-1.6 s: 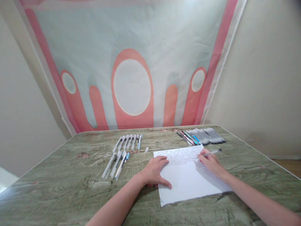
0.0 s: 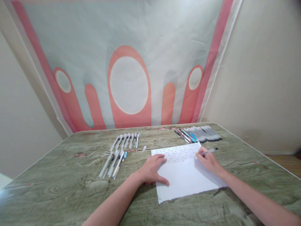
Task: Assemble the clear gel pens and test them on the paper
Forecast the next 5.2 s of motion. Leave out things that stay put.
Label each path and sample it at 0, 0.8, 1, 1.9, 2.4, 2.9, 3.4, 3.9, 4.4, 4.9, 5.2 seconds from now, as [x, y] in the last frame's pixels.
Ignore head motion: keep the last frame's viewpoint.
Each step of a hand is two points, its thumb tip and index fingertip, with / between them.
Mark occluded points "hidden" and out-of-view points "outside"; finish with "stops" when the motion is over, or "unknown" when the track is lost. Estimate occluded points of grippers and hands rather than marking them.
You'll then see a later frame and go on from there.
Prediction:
clear gel pen with black end: [206, 153] [168, 148] [158, 143] [160, 144] [162, 144] [161, 143] [159, 144] [159, 144] [158, 144] [158, 144] [161, 141]
right hand: [198, 155]/[200, 157] [163, 147]/[162, 148] [154, 142]/[153, 144] [156, 143]/[154, 144] [156, 144]/[154, 144] [156, 146]/[153, 144] [155, 145]/[152, 145] [155, 145]/[152, 145] [155, 145]/[152, 146] [154, 146]/[151, 146] [157, 142]/[155, 142]

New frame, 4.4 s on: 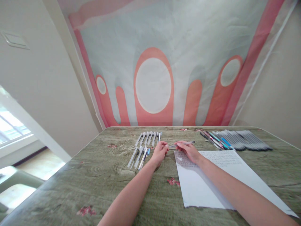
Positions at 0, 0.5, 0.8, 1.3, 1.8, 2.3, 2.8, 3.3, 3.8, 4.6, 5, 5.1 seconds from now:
clear gel pen with black end: [182, 144] [182, 144] [186, 141] [186, 141] [183, 143] [179, 144] [177, 145] [175, 145] [175, 145] [173, 146] [165, 144] [165, 144]
clear pen cap: [167, 147] [167, 147] [167, 147] [164, 145] [162, 143] [163, 143] [166, 144] [164, 145] [165, 144] [163, 143] [159, 140] [159, 140]
left hand: [169, 146]/[167, 145] [169, 146]/[167, 145] [166, 145]/[167, 143] [169, 151]/[172, 148] [165, 144]/[161, 139] [164, 144]/[162, 140] [164, 143]/[164, 141] [169, 148]/[165, 140] [170, 151]/[166, 140] [167, 143]/[164, 139] [164, 142]/[159, 137] [165, 142]/[160, 137]
right hand: [179, 144]/[175, 144] [178, 145]/[174, 145] [181, 141]/[178, 141] [183, 140]/[182, 141] [181, 143]/[178, 143] [179, 144]/[175, 143] [177, 146]/[174, 143] [176, 146]/[172, 144] [176, 147]/[172, 144] [175, 148]/[171, 145] [176, 149]/[174, 149] [175, 149]/[174, 150]

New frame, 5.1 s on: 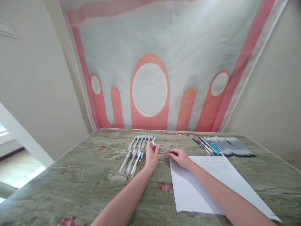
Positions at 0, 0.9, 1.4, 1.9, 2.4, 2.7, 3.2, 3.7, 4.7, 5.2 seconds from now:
white gel pen with light blue end: [154, 139] [154, 139] [154, 139] [154, 139] [154, 139] [154, 139] [159, 137] [162, 141] [161, 146] [159, 144]
left hand: [160, 147]/[155, 141] [181, 177]/[178, 160] [181, 177]/[178, 161] [182, 178]/[178, 161] [180, 177]/[179, 163] [158, 148]/[159, 147] [155, 145]/[156, 146] [156, 150]/[158, 150] [154, 152]/[156, 150] [155, 150]/[157, 146]
right hand: [170, 154]/[168, 155] [202, 147]/[204, 148] [202, 146]/[205, 146] [186, 144]/[189, 146] [167, 142]/[167, 143] [168, 142]/[168, 144] [167, 143]/[167, 144] [167, 143]/[167, 144] [167, 143]/[167, 145] [166, 141]/[165, 143]

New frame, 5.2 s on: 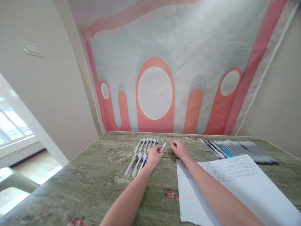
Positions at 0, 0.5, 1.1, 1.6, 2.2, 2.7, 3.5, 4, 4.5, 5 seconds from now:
right hand: [172, 144]/[171, 146] [175, 139]/[174, 140] [182, 137]/[182, 138] [183, 136]/[183, 137] [173, 141]/[173, 142] [166, 152]/[165, 152] [174, 141]/[171, 141] [172, 143]/[171, 143] [171, 145]/[170, 145] [171, 146]/[170, 145]

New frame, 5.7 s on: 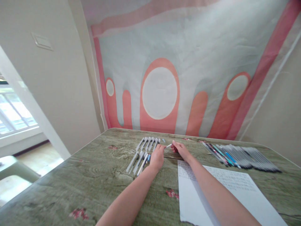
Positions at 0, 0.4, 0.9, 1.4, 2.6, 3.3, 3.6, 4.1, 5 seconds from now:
white gel pen with light blue end: [168, 146] [168, 146] [169, 146] [169, 146] [169, 146] [182, 141] [201, 134] [256, 177] [247, 185]
left hand: [162, 152]/[167, 148] [164, 152]/[168, 148] [165, 152]/[168, 148] [166, 153]/[169, 148] [166, 153]/[170, 148] [181, 163]/[177, 149] [187, 183]/[187, 164] stops
right hand: [174, 142]/[171, 147] [174, 144]/[171, 143] [173, 144]/[171, 144] [175, 143]/[172, 145] [174, 144]/[172, 145] [182, 138]/[181, 135] [195, 130]/[190, 129] [234, 172]/[235, 175] [229, 182]/[233, 187]

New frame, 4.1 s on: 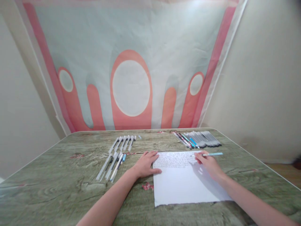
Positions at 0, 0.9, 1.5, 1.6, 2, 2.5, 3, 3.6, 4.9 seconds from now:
white gel pen with light blue end: [207, 154] [202, 163] [202, 163] [202, 163] [203, 163] [179, 149] [159, 139] [160, 139] [159, 137]
clear pen cap with bluish clip: [140, 137] [140, 137] [140, 137] [140, 137] [140, 137] [140, 137] [140, 137] hidden [145, 146]
right hand: [194, 155]/[196, 157] [192, 164]/[194, 167] [192, 164]/[194, 168] [192, 164]/[194, 168] [193, 163]/[195, 167] [170, 149]/[169, 150] [157, 135]/[156, 138] [157, 137]/[157, 138] [155, 138]/[155, 139]

